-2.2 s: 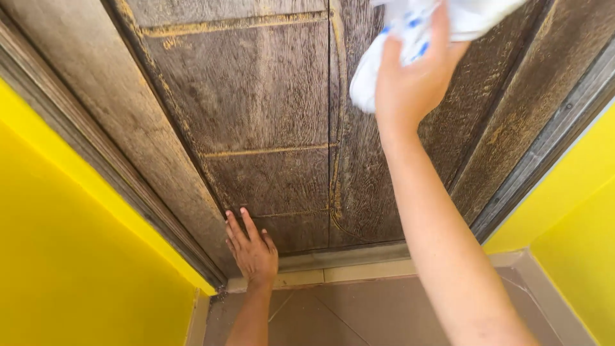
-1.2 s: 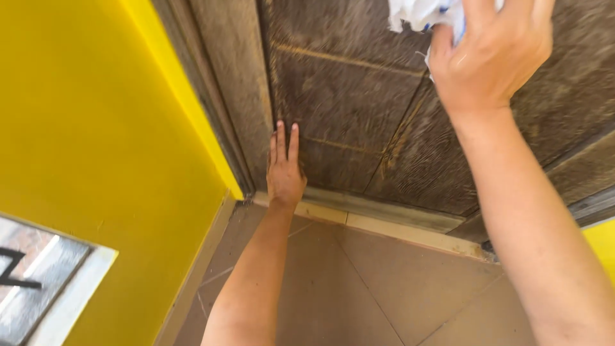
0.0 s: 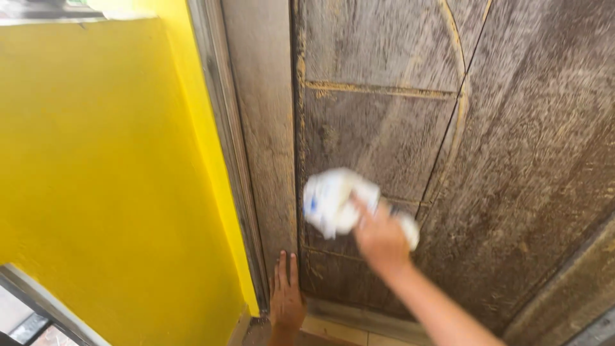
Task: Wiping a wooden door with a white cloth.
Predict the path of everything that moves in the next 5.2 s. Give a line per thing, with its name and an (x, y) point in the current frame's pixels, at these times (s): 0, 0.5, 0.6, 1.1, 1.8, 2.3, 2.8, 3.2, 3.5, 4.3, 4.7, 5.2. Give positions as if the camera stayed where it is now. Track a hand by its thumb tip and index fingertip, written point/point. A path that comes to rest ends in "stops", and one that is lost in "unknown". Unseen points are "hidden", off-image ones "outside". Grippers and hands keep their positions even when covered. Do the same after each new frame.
white cloth with blue print: (344, 202) (329, 242) (327, 188) (304, 258) (272, 184) (313, 318) (431, 340) (340, 317) (365, 328) (336, 316) outside outside
left hand: (295, 292)/(290, 254) (293, 300)/(288, 257) (290, 302)/(287, 258) (292, 312)/(276, 268) (269, 310)/(263, 270) (264, 294)/(261, 270) (315, 261)/(300, 238) (314, 255)/(299, 233) (314, 257)/(298, 235) (311, 257)/(298, 235) (311, 264)/(302, 242) (301, 274)/(301, 248)
right hand: (366, 220)/(359, 200) (349, 246)/(339, 227) (351, 205)/(344, 188) (320, 270)/(319, 267) (286, 201)/(289, 201) (322, 332)/(321, 327) outside (337, 335)/(335, 329) (380, 343)/(379, 341) (328, 339)/(329, 335) outside outside

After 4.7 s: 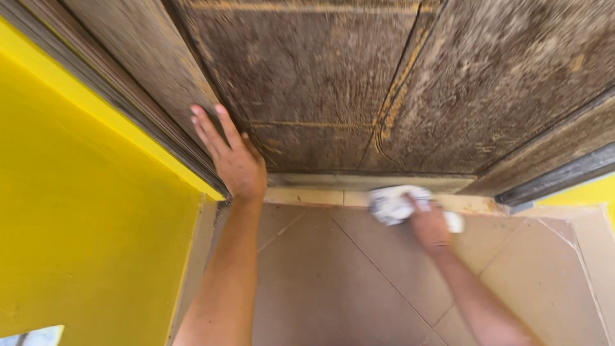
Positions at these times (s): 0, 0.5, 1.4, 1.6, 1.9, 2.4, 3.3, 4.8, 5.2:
white cloth with blue print: (404, 205) (342, 199) (325, 186) (355, 187) (445, 194) (359, 186) (396, 149) (550, 95) (340, 83)
left hand: (241, 132)/(216, 103) (232, 146)/(215, 113) (238, 143)/(219, 111) (238, 140)/(220, 109) (241, 141)/(218, 108) (247, 139)/(216, 105) (263, 143)/(216, 101) (257, 134)/(202, 93) (255, 131)/(194, 86)
right hand: (413, 216)/(405, 211) (357, 216)/(355, 215) (338, 199)/(339, 199) (370, 201)/(366, 199) (447, 206)/(444, 197) (373, 199)/(373, 196) (388, 168)/(409, 149) (501, 115)/(556, 93) (360, 109)/(377, 86)

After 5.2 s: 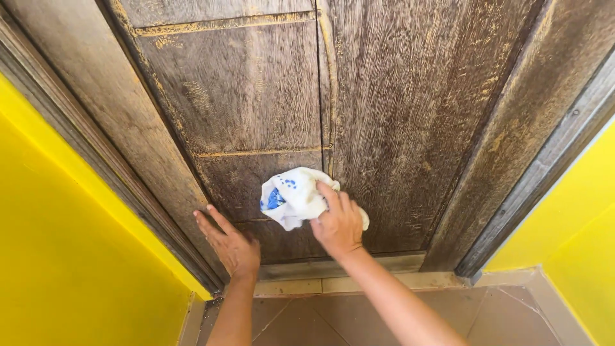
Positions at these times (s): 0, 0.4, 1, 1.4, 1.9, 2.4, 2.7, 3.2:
white cloth with blue print: (302, 196) (467, 154) (307, 157) (513, 33) (362, 79) outside outside outside
left hand: (247, 233)/(206, 206) (240, 223)/(201, 198) (244, 212)/(204, 186) (238, 208)/(201, 181) (241, 200)/(203, 177) (238, 200)/(200, 178) stops
right hand: (318, 211)/(324, 196) (444, 169)/(471, 147) (324, 181)/(332, 172) (484, 78)/(531, 30) (387, 99)/(401, 77) outside outside outside

